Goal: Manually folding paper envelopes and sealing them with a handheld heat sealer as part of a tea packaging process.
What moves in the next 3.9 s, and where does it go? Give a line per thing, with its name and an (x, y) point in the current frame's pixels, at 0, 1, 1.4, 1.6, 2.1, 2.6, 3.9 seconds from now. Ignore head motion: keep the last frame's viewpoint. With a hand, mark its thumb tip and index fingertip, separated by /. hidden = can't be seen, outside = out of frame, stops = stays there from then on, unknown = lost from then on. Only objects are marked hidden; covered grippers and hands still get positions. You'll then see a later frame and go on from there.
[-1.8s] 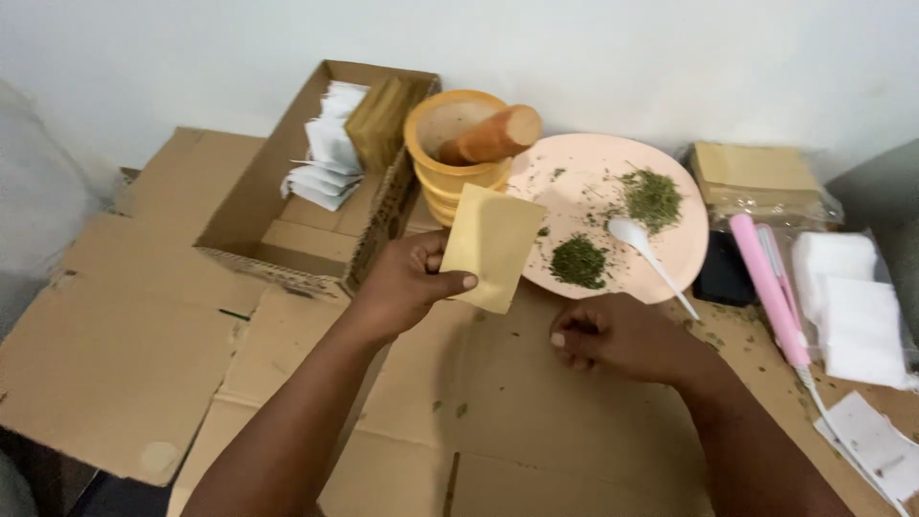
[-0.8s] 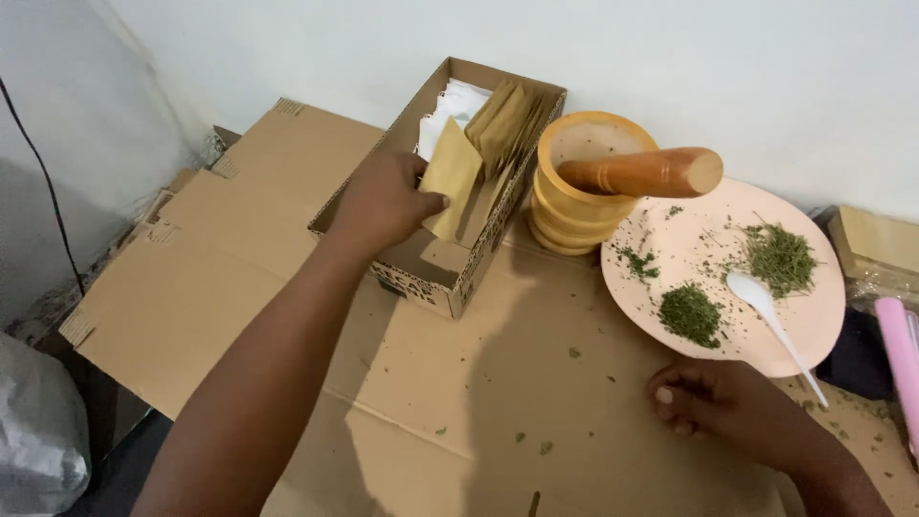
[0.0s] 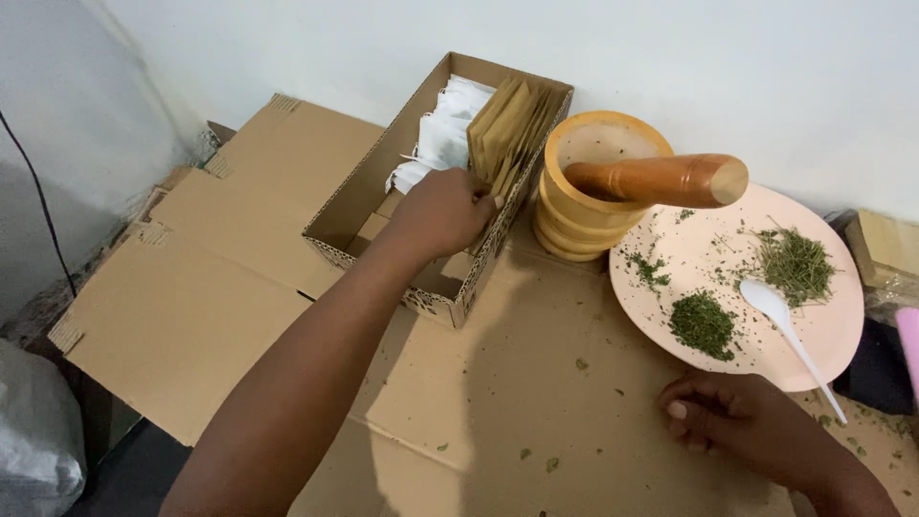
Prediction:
white filled tea bag: (442, 201) (442, 201) (442, 201) (442, 201) (442, 201) (426, 197) (418, 178)
left hand: (495, 200)/(470, 224) (501, 202)/(496, 199) (498, 203)/(492, 200) (497, 204)/(493, 204) (432, 174)/(422, 170) (410, 198)/(397, 206) (402, 192)/(398, 207)

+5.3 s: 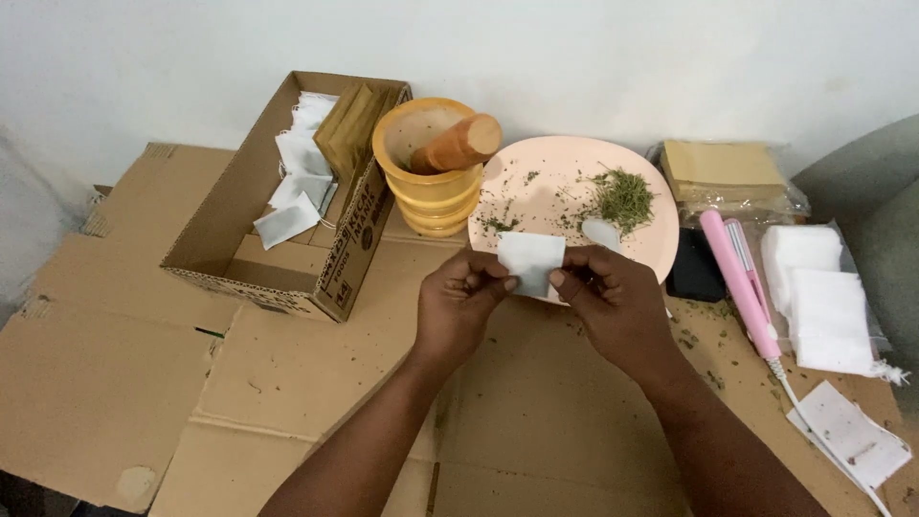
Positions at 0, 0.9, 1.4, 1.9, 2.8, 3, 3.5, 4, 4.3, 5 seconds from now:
left hand: (509, 280)/(503, 272) (515, 281)/(507, 279) (518, 294)/(509, 290) (519, 295)/(509, 286) (517, 295)/(511, 275) (520, 295)/(514, 274) (520, 295)/(512, 273) (519, 297)/(515, 278) (517, 295)/(517, 273) (516, 299)/(521, 280)

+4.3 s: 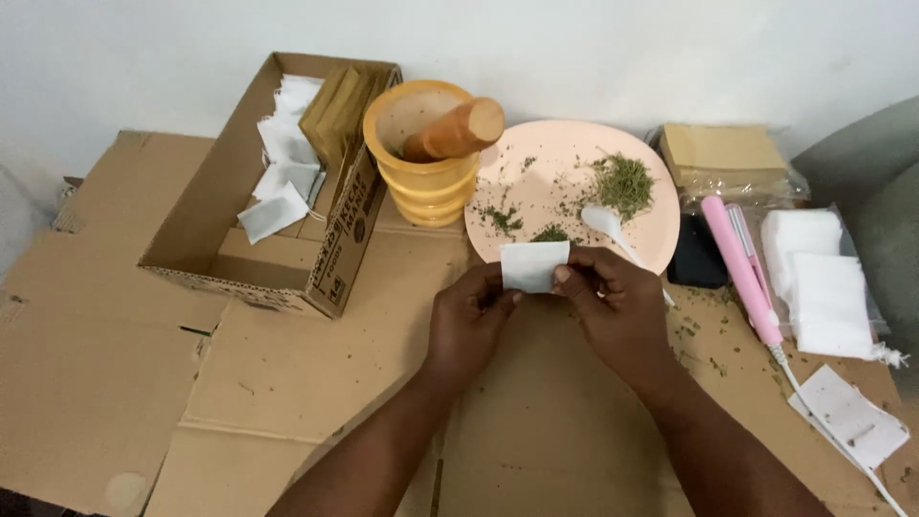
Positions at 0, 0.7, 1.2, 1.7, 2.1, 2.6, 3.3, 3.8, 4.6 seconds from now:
white filled tea bag: (534, 267) (534, 269) (534, 271) (536, 271) (535, 270) (538, 269) (546, 263) (543, 279) (549, 282)
left hand: (517, 288)/(516, 265) (516, 292)/(521, 272) (513, 292)/(516, 270) (513, 291)/(515, 270) (511, 288)/(516, 277) (516, 284)/(517, 278) (542, 282)/(535, 257) (544, 287)/(545, 285) (569, 308)/(561, 284)
right hand: (563, 264)/(557, 258) (562, 266)/(557, 258) (566, 268)/(558, 261) (564, 271)/(559, 270) (565, 269)/(560, 266) (568, 267)/(563, 263) (576, 264)/(573, 260) (575, 268)/(573, 262) (578, 264)/(582, 257)

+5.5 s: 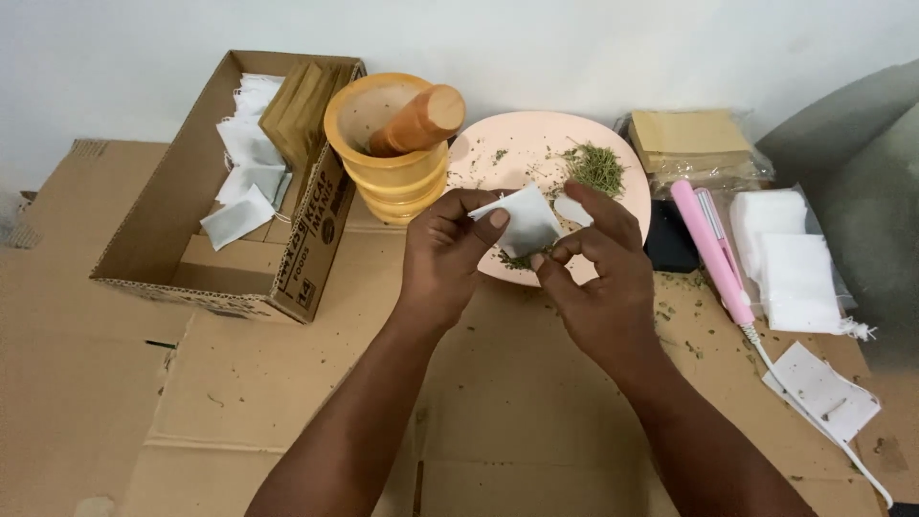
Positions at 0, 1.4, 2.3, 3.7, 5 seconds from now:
white filled tea bag: (520, 223) (540, 244) (534, 251) (498, 233) (522, 280)
pink handheld heat sealer: (714, 251) (714, 251) (714, 251) (716, 252) (577, 277)
left hand: (512, 209)/(508, 203) (539, 252)/(532, 208) (512, 235)/(513, 232) (496, 251)/(496, 242) (520, 289)/(517, 282)
right hand: (544, 251)/(555, 262) (569, 239)/(565, 234) (566, 241)/(563, 237) (700, 255)/(735, 242) (597, 301)/(595, 260)

